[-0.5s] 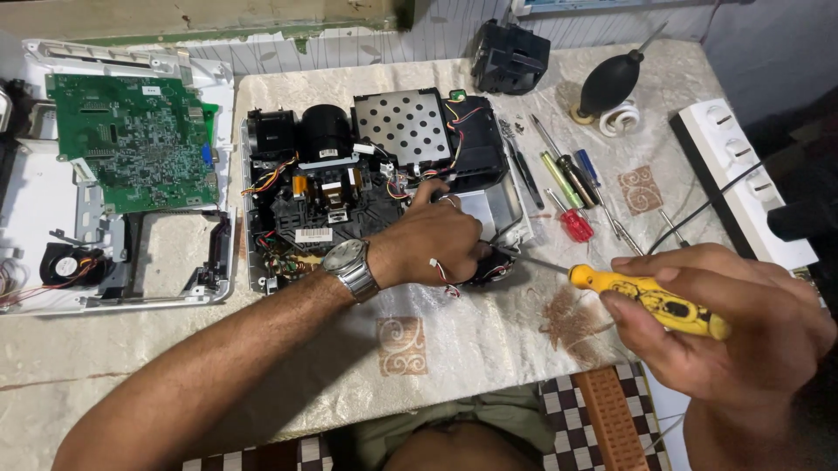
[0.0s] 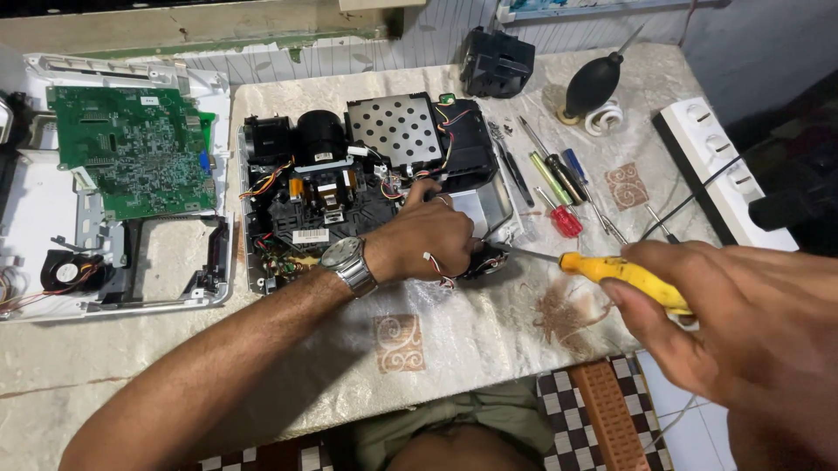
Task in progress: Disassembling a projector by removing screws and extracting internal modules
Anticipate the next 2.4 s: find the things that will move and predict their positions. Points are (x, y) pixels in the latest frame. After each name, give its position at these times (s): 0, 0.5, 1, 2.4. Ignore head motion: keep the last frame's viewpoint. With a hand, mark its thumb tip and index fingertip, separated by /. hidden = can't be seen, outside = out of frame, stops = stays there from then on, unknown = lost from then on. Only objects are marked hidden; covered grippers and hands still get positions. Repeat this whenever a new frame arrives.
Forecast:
yellow-handled screwdriver: (608, 270) (611, 262) (552, 215) (572, 232)
left hand: (470, 248)/(440, 263) (478, 246)/(444, 264) (463, 247)/(442, 252) (452, 249)/(442, 254)
right hand: (611, 303)/(629, 250) (595, 297)/(681, 270) (526, 242)/(580, 182) (580, 256)/(603, 221)

